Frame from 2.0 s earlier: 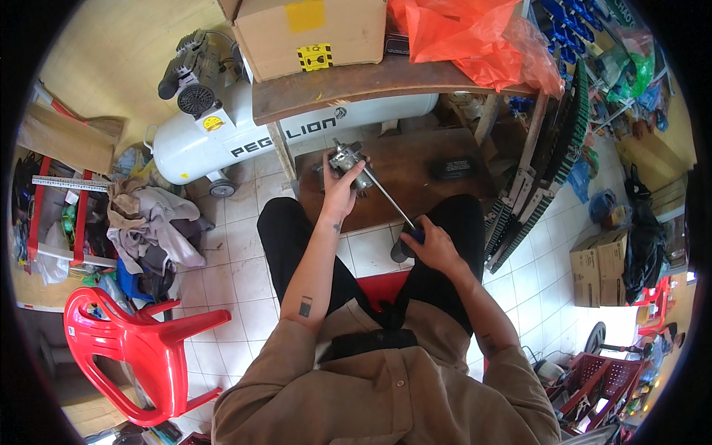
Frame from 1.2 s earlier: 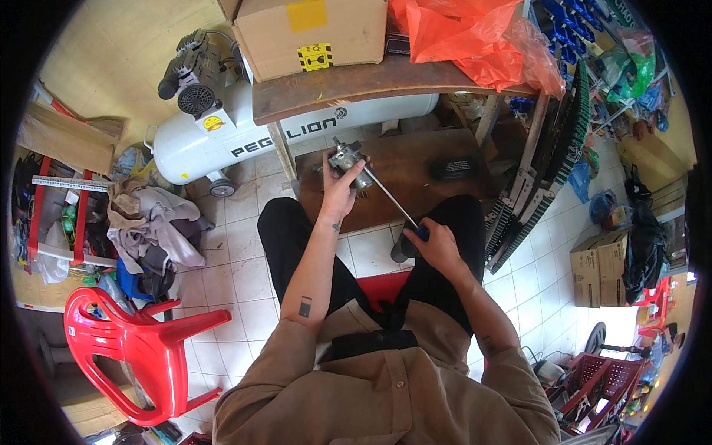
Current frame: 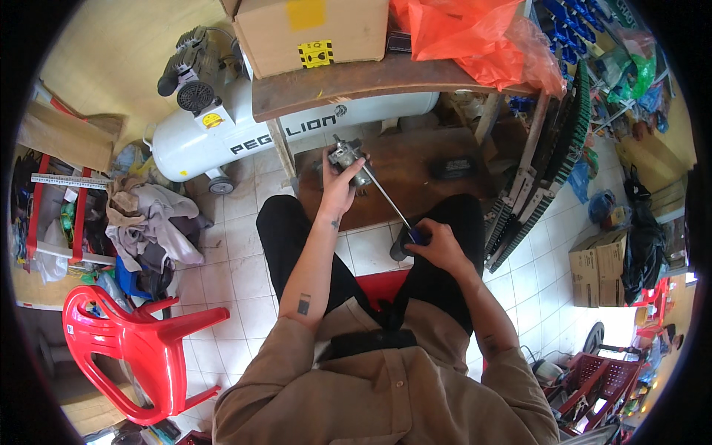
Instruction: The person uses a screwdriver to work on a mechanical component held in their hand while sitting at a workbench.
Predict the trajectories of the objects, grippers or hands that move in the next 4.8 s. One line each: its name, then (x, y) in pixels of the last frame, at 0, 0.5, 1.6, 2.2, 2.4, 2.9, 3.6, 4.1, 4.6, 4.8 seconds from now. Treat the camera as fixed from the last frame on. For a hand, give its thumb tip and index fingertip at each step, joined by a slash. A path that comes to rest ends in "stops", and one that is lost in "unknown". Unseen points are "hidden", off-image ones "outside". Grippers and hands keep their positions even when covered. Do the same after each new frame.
left hand: (362, 162)/(345, 146) (361, 162)/(344, 147) (356, 161)/(344, 146) (346, 162)/(342, 149) stops
right hand: (412, 243)/(419, 227) (413, 236)/(421, 226) (410, 238)/(424, 226) (414, 232)/(423, 224) (411, 234)/(425, 224) (412, 235)/(425, 223) (417, 228)/(427, 218) stops

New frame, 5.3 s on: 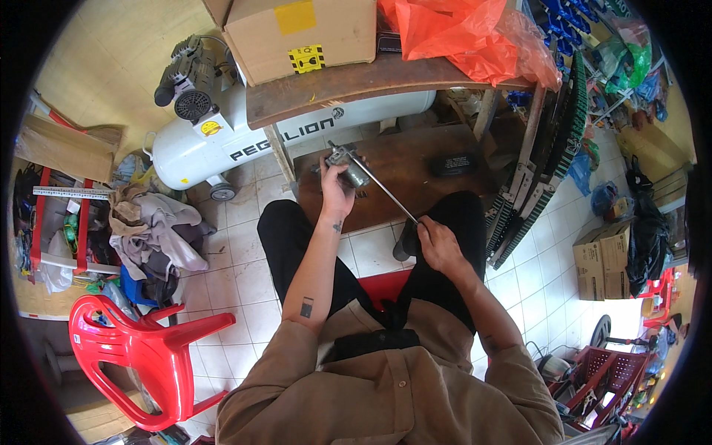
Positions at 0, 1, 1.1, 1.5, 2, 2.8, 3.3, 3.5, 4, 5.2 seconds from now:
metal cylindrical motor: (347, 166) (348, 168) (348, 168) (349, 168) (367, 175) (376, 183) (349, 177) (331, 176) (339, 177) (357, 174)
long screwdriver with blue handle: (397, 202) (392, 202) (391, 202) (392, 202) (386, 177) (378, 152) (384, 158) (377, 163) (390, 166) (410, 190)
left hand: (343, 166)/(336, 151) (345, 154)/(340, 151) (347, 154)/(341, 151) (349, 155)/(346, 151) (365, 163)/(360, 156) (380, 170)/(376, 162) (347, 154)/(337, 157) (323, 155)/(314, 160) (333, 155)/(323, 161) (344, 154)/(356, 159)
right hand: (415, 230)/(422, 224) (410, 236)/(422, 225) (408, 237)/(423, 224) (409, 234)/(420, 227) (400, 204)/(410, 201) (388, 181)/(396, 180) (392, 186)/(402, 188) (389, 189)/(397, 188) (394, 191)/(402, 189) (426, 224)/(422, 215)

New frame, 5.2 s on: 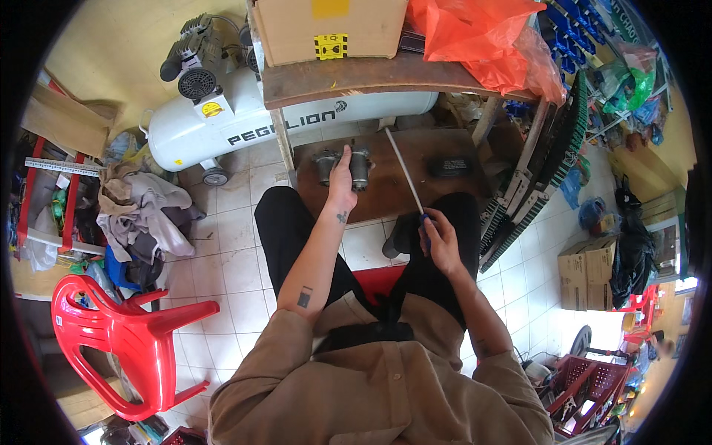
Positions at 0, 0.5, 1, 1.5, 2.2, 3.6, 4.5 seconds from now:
long screwdriver with blue handle: (411, 187) (389, 201) (390, 200) (391, 201) (390, 200) (395, 212) (393, 210)
left hand: (348, 146)/(358, 153) (329, 147)/(351, 151) (329, 149)/(351, 151) (331, 148)/(352, 150) (329, 144)/(352, 147) (332, 146)/(350, 152) (340, 145)/(359, 154)
right hand: (424, 222)/(420, 212) (411, 230)/(409, 219) (412, 229)/(409, 219) (411, 229)/(409, 219) (410, 231)/(407, 234) (415, 227)/(404, 240) (403, 239)/(412, 231)

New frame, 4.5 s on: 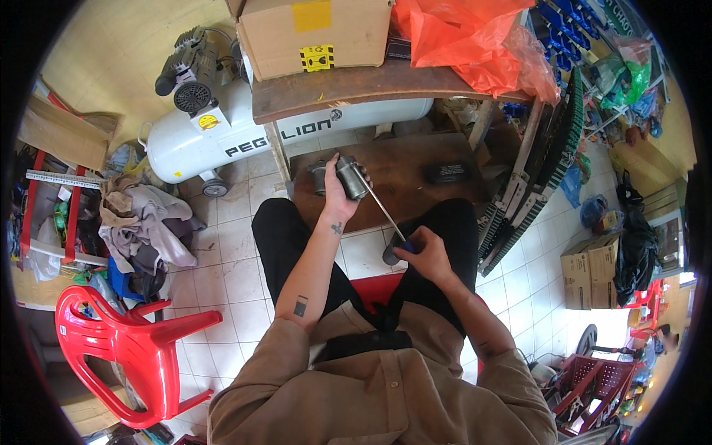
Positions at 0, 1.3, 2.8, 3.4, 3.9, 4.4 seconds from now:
right hand: (400, 246)/(409, 238) (401, 251)/(410, 234) (395, 253)/(402, 245) (398, 253)/(408, 237) (405, 260)/(405, 242) (399, 258)/(402, 248)

